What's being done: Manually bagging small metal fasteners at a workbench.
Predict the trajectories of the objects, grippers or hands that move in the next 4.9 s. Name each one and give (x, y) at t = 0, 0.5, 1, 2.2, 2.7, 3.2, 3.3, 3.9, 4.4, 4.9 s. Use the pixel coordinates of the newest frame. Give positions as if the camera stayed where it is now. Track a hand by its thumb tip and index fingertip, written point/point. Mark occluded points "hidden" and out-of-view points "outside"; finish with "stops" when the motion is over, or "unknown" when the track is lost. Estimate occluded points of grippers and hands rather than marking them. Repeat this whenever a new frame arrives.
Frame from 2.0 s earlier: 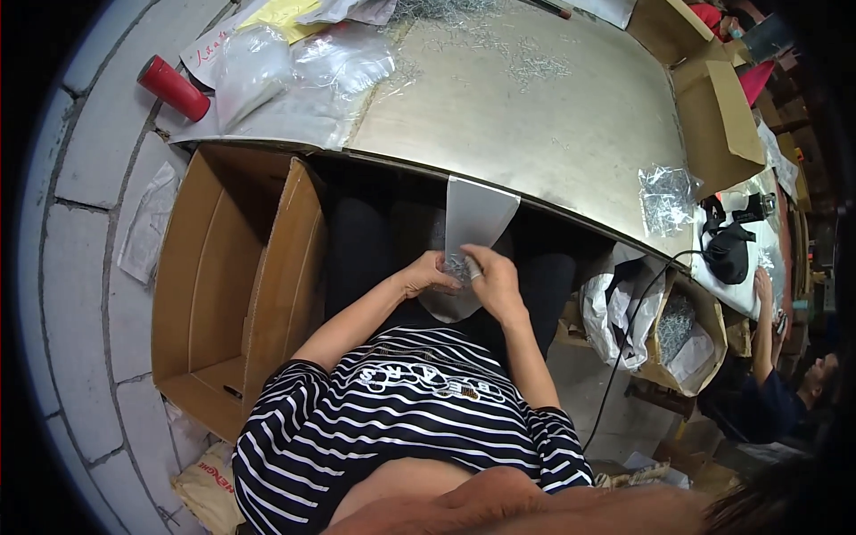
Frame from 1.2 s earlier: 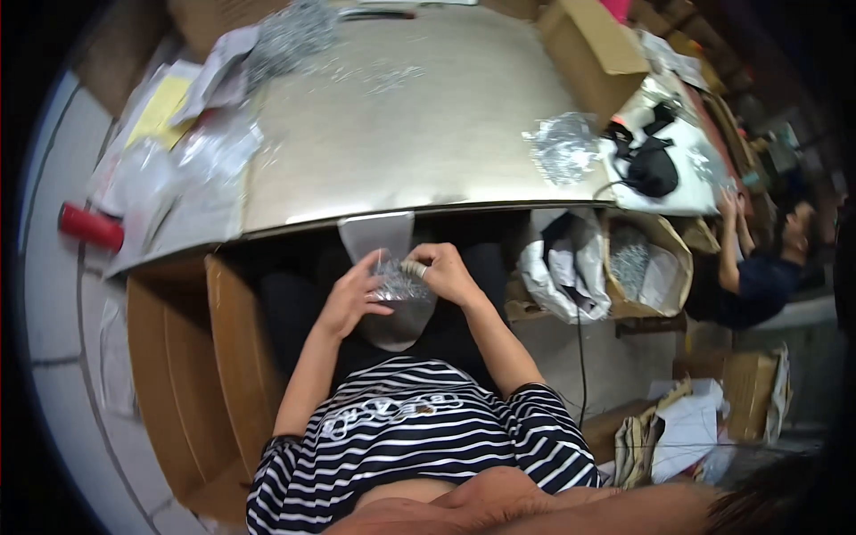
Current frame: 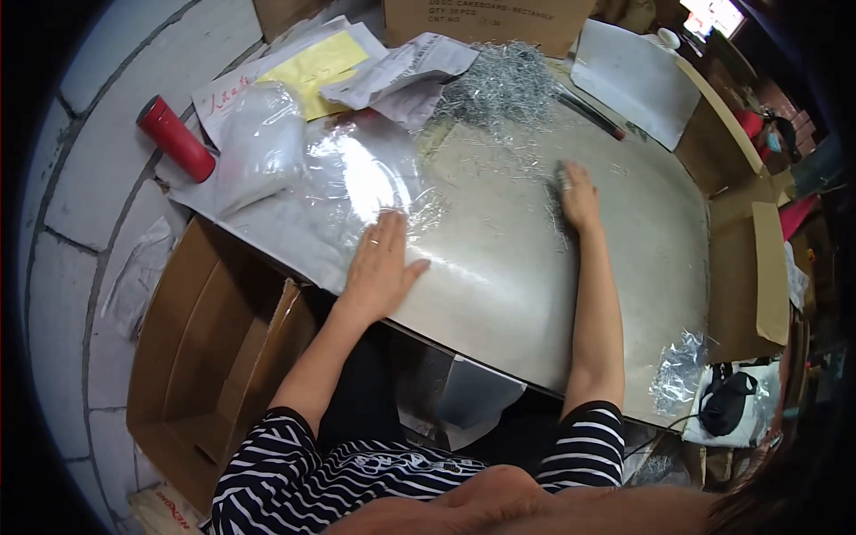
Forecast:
small clear plastic bag: (401, 214) (430, 294) (452, 371) (454, 400) (443, 410) (448, 425) (445, 437) (439, 432) (605, 408) hidden
left hand: (418, 262)/(397, 218) (431, 332)/(429, 304) (429, 343)/(436, 349) (450, 389)/(450, 370) (422, 360)/(449, 396) (444, 436)/(461, 415) (443, 437)/(457, 416) (442, 418)/(452, 418) (438, 398)/(459, 395) (436, 401)/(448, 394)
right hand: (565, 185)/(571, 165) (559, 275)/(565, 245) (482, 393)/(491, 361) (593, 318)/(608, 296) (532, 404)/(550, 377) (480, 436)/(480, 414) (460, 444)/(452, 423) (471, 425)/(473, 409) (622, 404)/(623, 398) (653, 350)/(668, 319)

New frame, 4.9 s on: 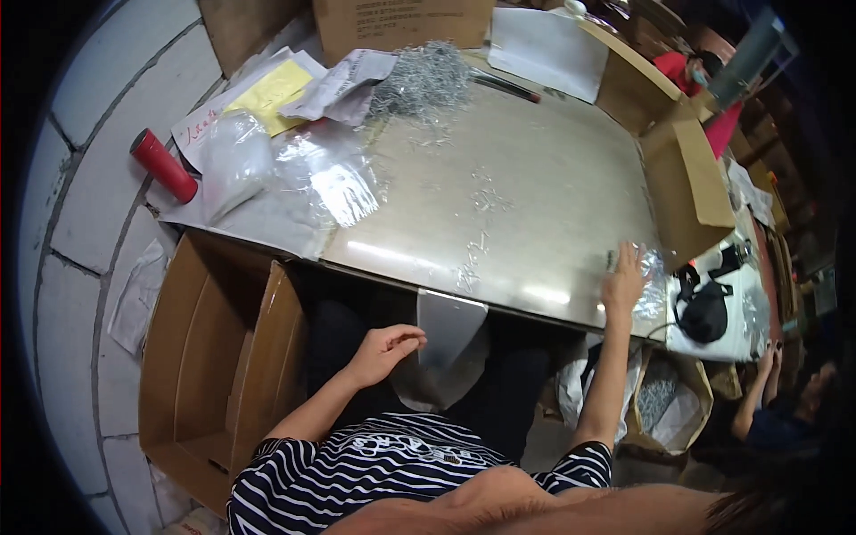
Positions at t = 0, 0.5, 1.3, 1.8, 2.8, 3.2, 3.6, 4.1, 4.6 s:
small clear plastic bag: hidden (370, 232) (373, 247) (373, 259) (422, 398) (434, 352) (439, 350) (436, 360) (437, 370)
left hand: (414, 341)/(424, 335) (397, 273)/(383, 236) (371, 242)/(372, 252) (376, 260)/(376, 251) (418, 386)/(417, 382) (431, 352)/(428, 333) (433, 348)/(431, 340) (416, 329)/(438, 341) (434, 383)/(445, 361)
right hand: (609, 270)/(615, 239) (420, 167)/(426, 142) (403, 160)/(410, 138) (454, 220)/(451, 193) (442, 393)/(436, 387) (507, 246)/(512, 230) (450, 197)/(447, 173) (455, 278)/(453, 248) (477, 357)/(469, 339)

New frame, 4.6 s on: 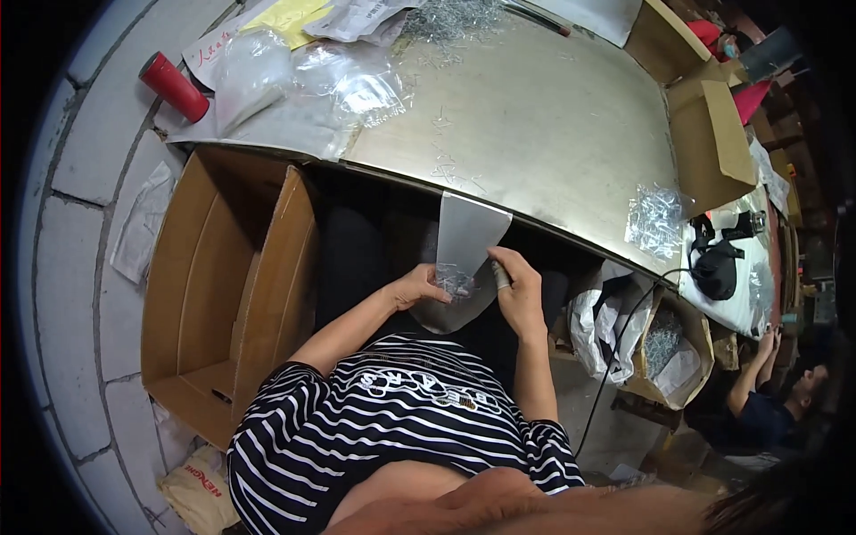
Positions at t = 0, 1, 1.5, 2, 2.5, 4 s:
small clear plastic bag: (453, 284) (453, 290) (649, 227) hidden hidden hidden
tangled clump of metal fasteners: (452, 16) (452, 16) (452, 16) (452, 16) (452, 16) (606, 68)
folded printed white paper: (364, 17) (364, 17) (364, 17) (364, 17) (379, 13) (573, 1)
dark hand tool with red end: (539, 19) (539, 19) (539, 19) (539, 19) (534, 14) (627, 168)
left hand: (449, 296)/(462, 275) (458, 269)/(468, 276) (429, 265)/(443, 271) (404, 217)/(412, 213) (389, 11)/outside outside
right hand: (499, 267)/(493, 247) (470, 284)/(470, 271) (640, 243)/(645, 232) (570, 157)/(570, 134) (529, 22)/(536, 12) (609, 143)/(601, 138)

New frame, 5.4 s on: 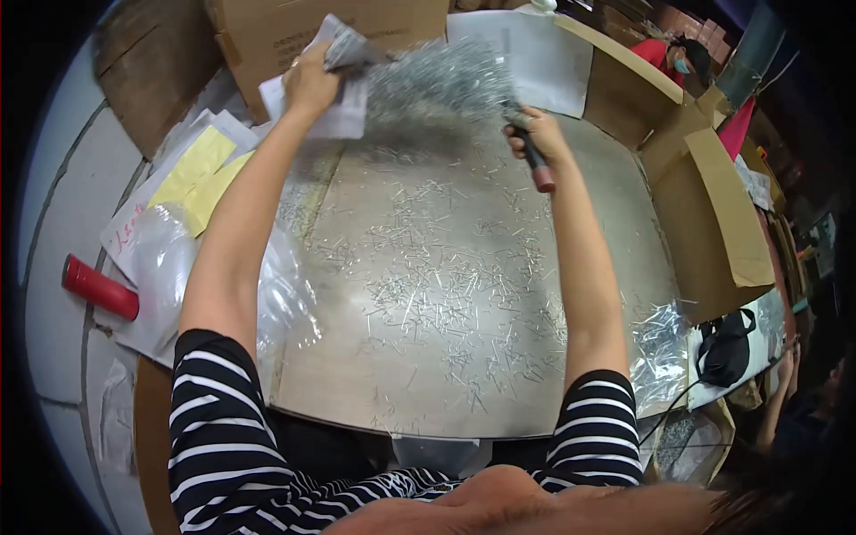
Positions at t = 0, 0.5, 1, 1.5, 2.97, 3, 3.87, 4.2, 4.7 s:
small clear plastic bag: hidden hidden hidden (278, 334) (418, 507) (415, 508) (430, 457) (422, 477) (434, 471)
tangled clump of metal fasteners: (435, 80) (423, 117) stops
folded printed white paper: (328, 83) (316, 153) stops
dark hand tool with red end: (527, 144) (507, 167) stops
left hand: (351, 71)/(336, 43) (290, 139)/(287, 112) (315, 494)/(322, 478) (304, 381)/(291, 358) (411, 488)/(414, 486) (411, 492)/(412, 490) (416, 451)/(414, 444) (387, 441)/(427, 455) (427, 482)/(438, 465)
right hand: (511, 116)/(505, 109) (598, 219)/(604, 203) (561, 340)/(570, 303) (483, 334)/(487, 297) (427, 493)/(426, 487) (430, 497)/(428, 491) (513, 362)/(508, 336) (453, 435)/(440, 405) (389, 417)/(372, 399)

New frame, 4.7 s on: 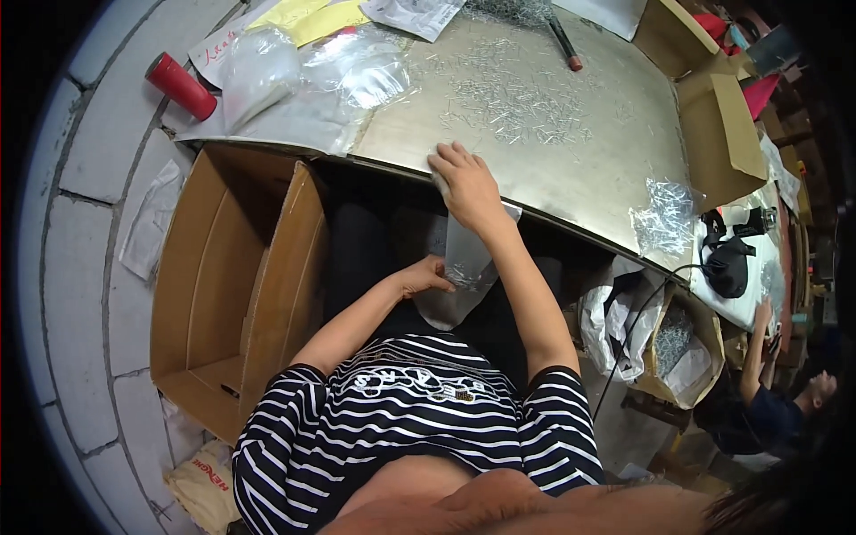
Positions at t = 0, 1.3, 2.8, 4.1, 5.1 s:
small clear plastic bag: hidden hidden (388, 110) (446, 302) (452, 269)
left hand: (452, 289)/(464, 275) (462, 255)/(479, 271) (416, 149)/(407, 113) (443, 291)/(441, 288) (429, 231)/(459, 259)
right hand: (448, 176)/(439, 156) (473, 277)/(473, 263) (524, 126)/(536, 102) (463, 299)/(460, 296) (522, 237)/(521, 217)

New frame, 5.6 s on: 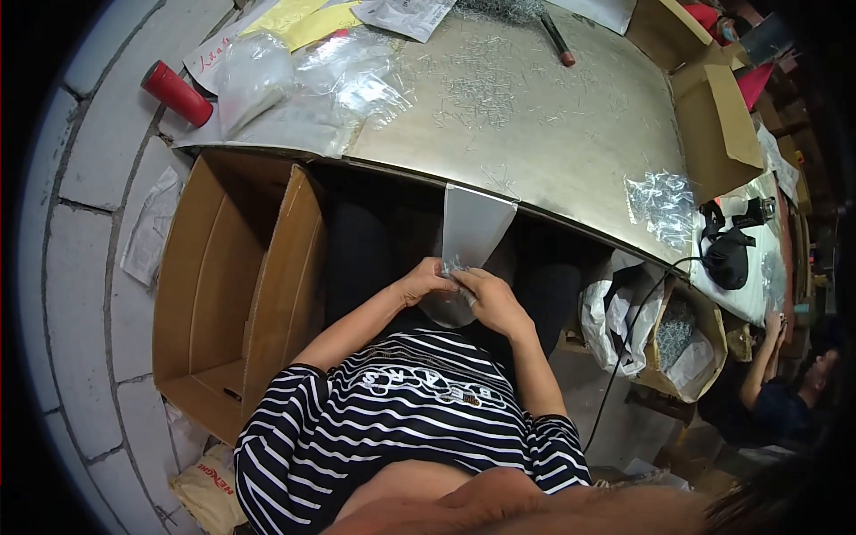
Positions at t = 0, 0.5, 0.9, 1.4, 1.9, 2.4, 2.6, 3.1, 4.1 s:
small clear plastic bag: (452, 284) (452, 302) (456, 272) (476, 259) (458, 232) (455, 231) (450, 236) (446, 236) (453, 243)
left hand: (457, 290)/(463, 276) (455, 286)/(461, 291) (459, 248)/(473, 259) (469, 273)/(473, 259) (443, 226)/(452, 216) (452, 234)/(460, 227) (453, 233)/(466, 227) (446, 226)/(460, 218) (431, 220)/(454, 216)
right hand: (472, 287)/(461, 268) (475, 276)/(467, 259) (477, 270)/(478, 255) (490, 253)/(489, 240) (481, 239)/(481, 217) (470, 250)/(477, 227) (473, 255)/(478, 229) (470, 255)/(475, 225) (483, 249)/(487, 221)

